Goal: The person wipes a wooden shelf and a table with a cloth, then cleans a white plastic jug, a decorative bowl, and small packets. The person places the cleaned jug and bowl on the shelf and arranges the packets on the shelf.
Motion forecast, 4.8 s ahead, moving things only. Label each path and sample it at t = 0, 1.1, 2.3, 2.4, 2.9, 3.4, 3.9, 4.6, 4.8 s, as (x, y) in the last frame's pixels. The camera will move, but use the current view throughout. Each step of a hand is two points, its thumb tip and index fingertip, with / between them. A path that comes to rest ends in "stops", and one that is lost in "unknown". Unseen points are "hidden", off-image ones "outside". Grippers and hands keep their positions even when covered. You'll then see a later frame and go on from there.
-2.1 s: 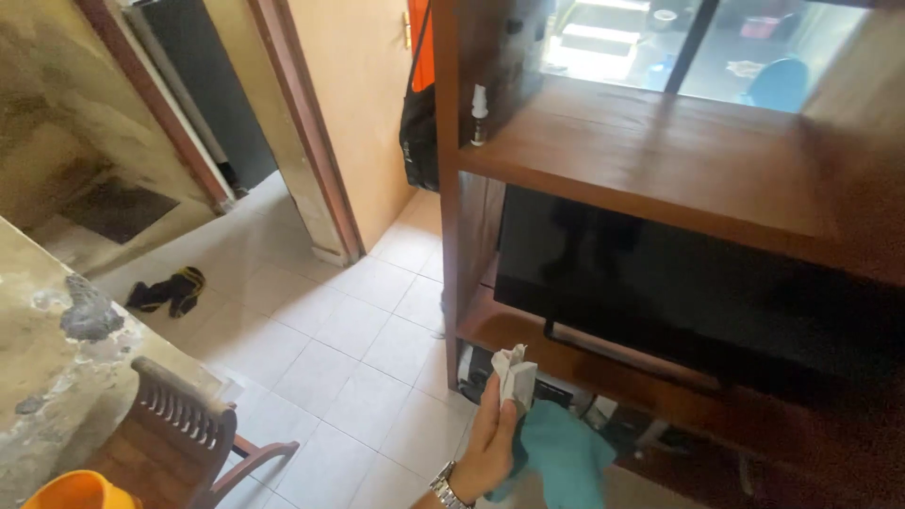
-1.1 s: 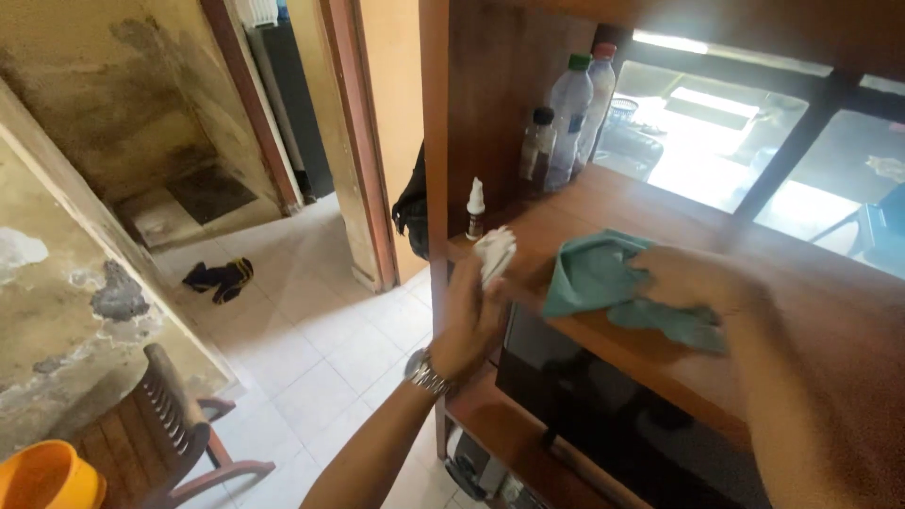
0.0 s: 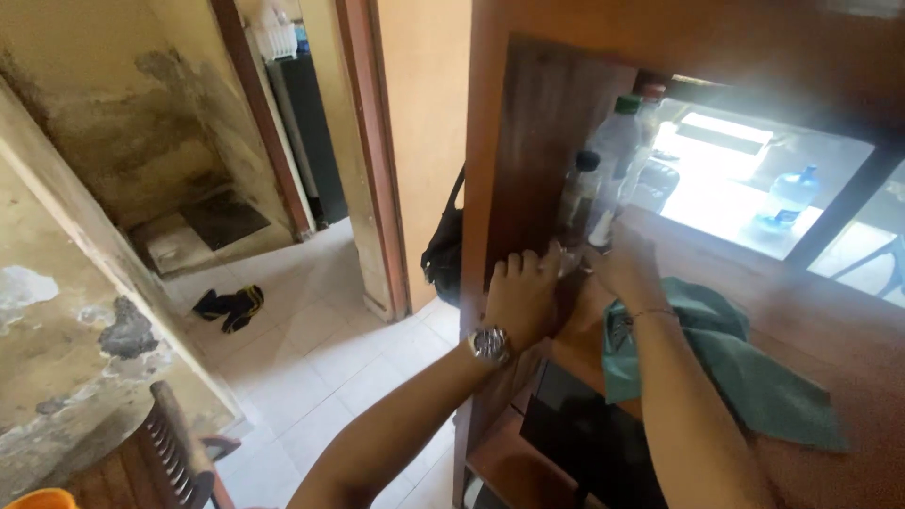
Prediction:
teal cloth: (721, 361) (721, 361) outside outside outside outside outside outside outside
crumpled white packet: (566, 260) (527, 274) (527, 274) (527, 274) (527, 274) (527, 274) (527, 274) hidden hidden
small dark spray bottle with white nozzle: (598, 238) (554, 230) (554, 230) (554, 230) (554, 230) (554, 230) (554, 230) hidden hidden
left hand: (549, 295)/(552, 248) (586, 335)/(577, 325) (766, 456)/(769, 418) (773, 479)/(777, 453) outside outside outside outside outside
right hand: (581, 249)/(604, 234) (587, 252)/(602, 244) outside outside outside outside outside outside outside

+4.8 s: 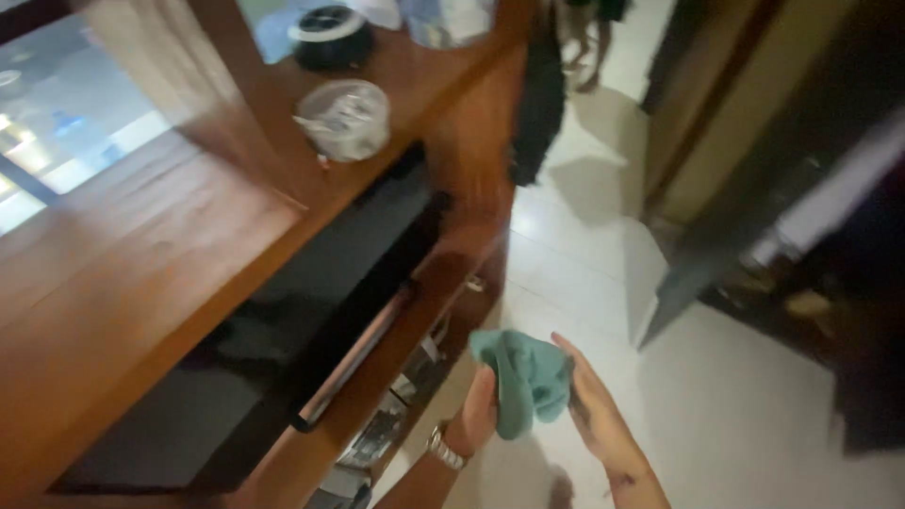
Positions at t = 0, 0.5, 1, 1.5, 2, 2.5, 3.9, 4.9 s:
teal cloth: (522, 375) outside outside outside hidden hidden hidden hidden
left hand: (501, 356)/(531, 398) outside outside outside unknown
right hand: (571, 361)/(550, 335) outside outside outside unknown

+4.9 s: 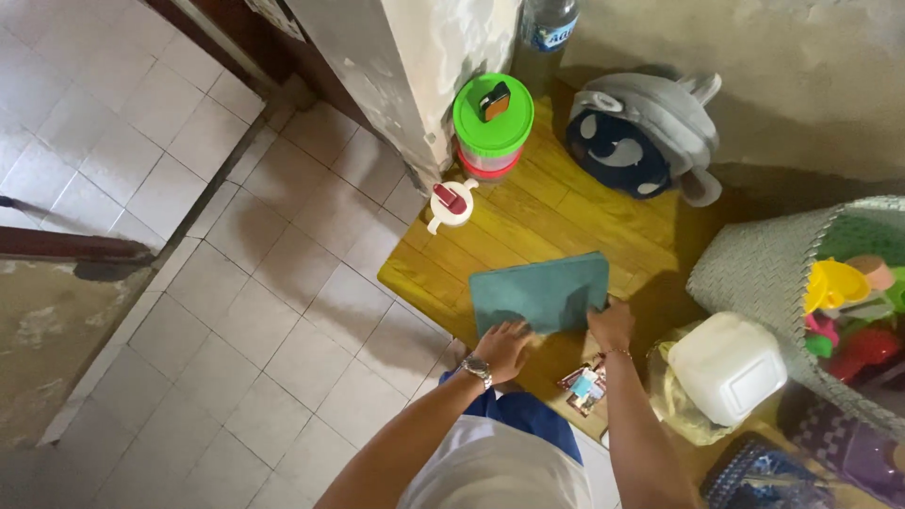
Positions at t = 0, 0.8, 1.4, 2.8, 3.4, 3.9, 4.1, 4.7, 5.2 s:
teal cloth: (540, 294) (522, 283) (559, 303) (563, 291) (587, 426) (623, 443) (609, 445) (552, 379) (558, 392)
flat white rectangular device: (631, 428) (631, 428) (636, 428) (643, 428) (631, 477) (618, 430) (625, 424) (620, 436) (616, 410)
left hand: (526, 350)/(531, 334) (496, 339)/(509, 321) (614, 377)/(623, 349) (523, 307)/(539, 299) (576, 393)/(571, 387) (604, 431)/(608, 407) (583, 430)/(593, 402) (536, 363)/(540, 341) (543, 372)/(546, 354)
right hand: (587, 310)/(603, 309) (496, 329)/(504, 299) (623, 436)/(631, 424) (610, 427)/(647, 447) (590, 453)/(619, 448) (580, 460)/(634, 431) (586, 462)/(634, 426) (600, 434)/(625, 436) (600, 417)/(639, 417)

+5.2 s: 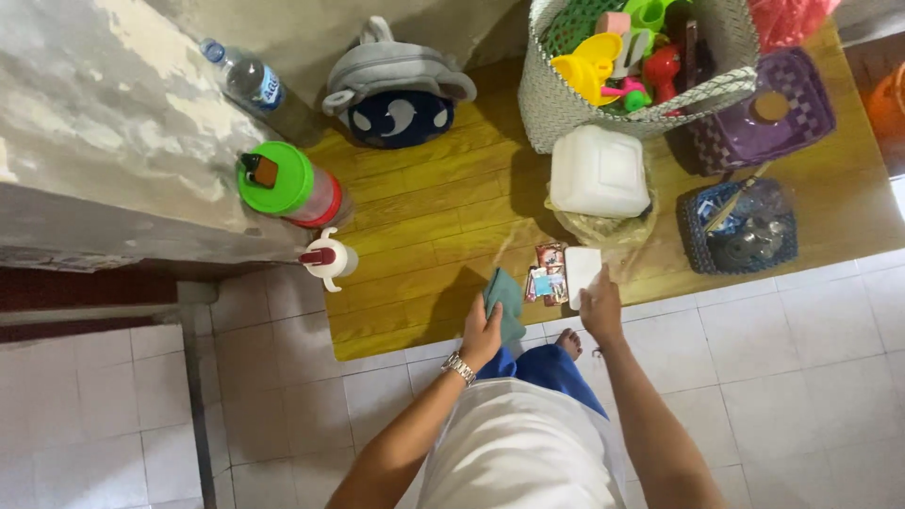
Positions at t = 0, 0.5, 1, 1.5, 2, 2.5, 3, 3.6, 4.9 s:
teal cloth: (505, 304) (536, 301) (652, 267) (642, 267) (709, 276) (713, 241) (657, 274) (608, 359) (582, 420)
flat white rectangular device: (583, 276) (550, 275) (548, 288) stops
white plastic jug with black cap: (600, 173) (600, 173) (600, 173) (600, 173) (604, 171) (595, 189) (581, 235) (577, 247) (606, 288)
left hand: (499, 302)/(492, 288) (525, 300)/(519, 286) (591, 316)/(581, 290) (601, 299)/(595, 281) (598, 202)/(547, 188) (603, 195)/(542, 173) (591, 288)/(524, 224) (508, 309)/(486, 240) (591, 358)/(537, 272)
right hand: (582, 291)/(605, 264) (557, 284)/(569, 267) (631, 297)/(650, 265) (623, 295)/(612, 274) (714, 271)/(679, 266) (698, 255)/(697, 243) (605, 311)/(593, 257) (560, 412)/(528, 321) (559, 455)/(514, 333)

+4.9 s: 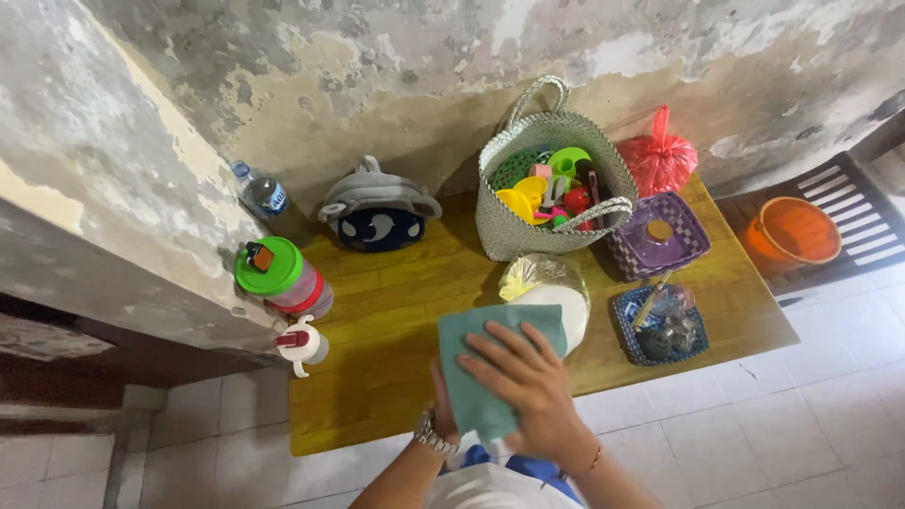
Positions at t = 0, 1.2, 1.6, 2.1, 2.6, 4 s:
teal cloth: (495, 361) (561, 342) (579, 303) (571, 322) (553, 351) (597, 357)
white plastic jug with black cap: (537, 332) (507, 324) (502, 293) (501, 301) (514, 295) (549, 339)
left hand: (525, 381)/(483, 318) (449, 344)/(463, 310) (455, 343)/(472, 322) (492, 330)/(500, 319) (497, 324)/(553, 322) (577, 340)/(539, 286)
right hand: (496, 442)/(463, 357) (532, 335)/(533, 338) (560, 335)/(567, 302) (555, 335)/(563, 303) (534, 392)/(531, 362) (574, 369)/(586, 361)

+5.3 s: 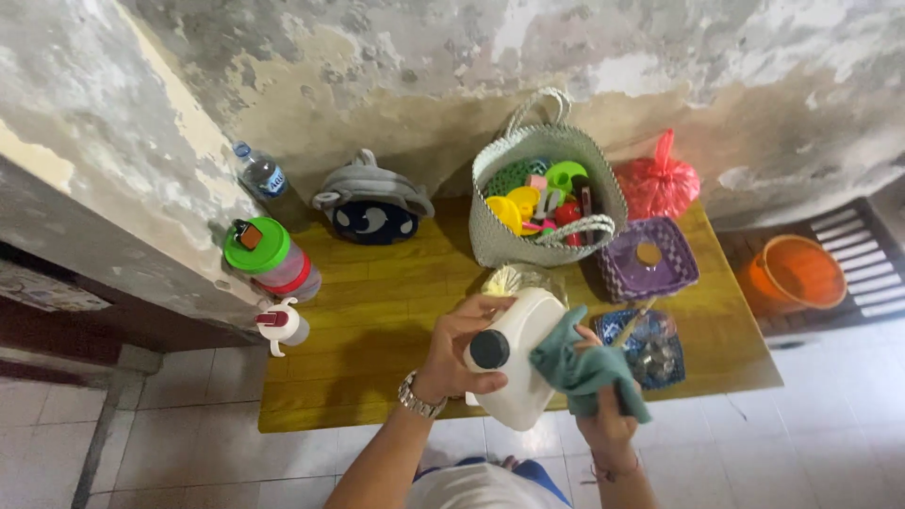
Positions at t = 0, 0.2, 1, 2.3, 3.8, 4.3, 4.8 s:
teal cloth: (587, 368) (627, 319) (569, 341) (575, 348) (472, 321) (481, 330) (566, 371)
white plastic jug with black cap: (520, 356) (526, 333) (517, 309) (562, 299) (437, 350) (409, 261) (420, 257)
left hand: (503, 377)/(508, 341) (493, 354)/(494, 310) (485, 349)/(467, 325) (527, 345)/(509, 323) (441, 341)/(422, 336) (412, 281)/(399, 267) (432, 277)/(408, 254)
right hand: (609, 378)/(585, 355) (619, 346)/(633, 329) (558, 384)/(546, 340) (552, 392)/(555, 351) (469, 307)/(479, 309) (497, 316)/(491, 323) (588, 355)/(576, 358)

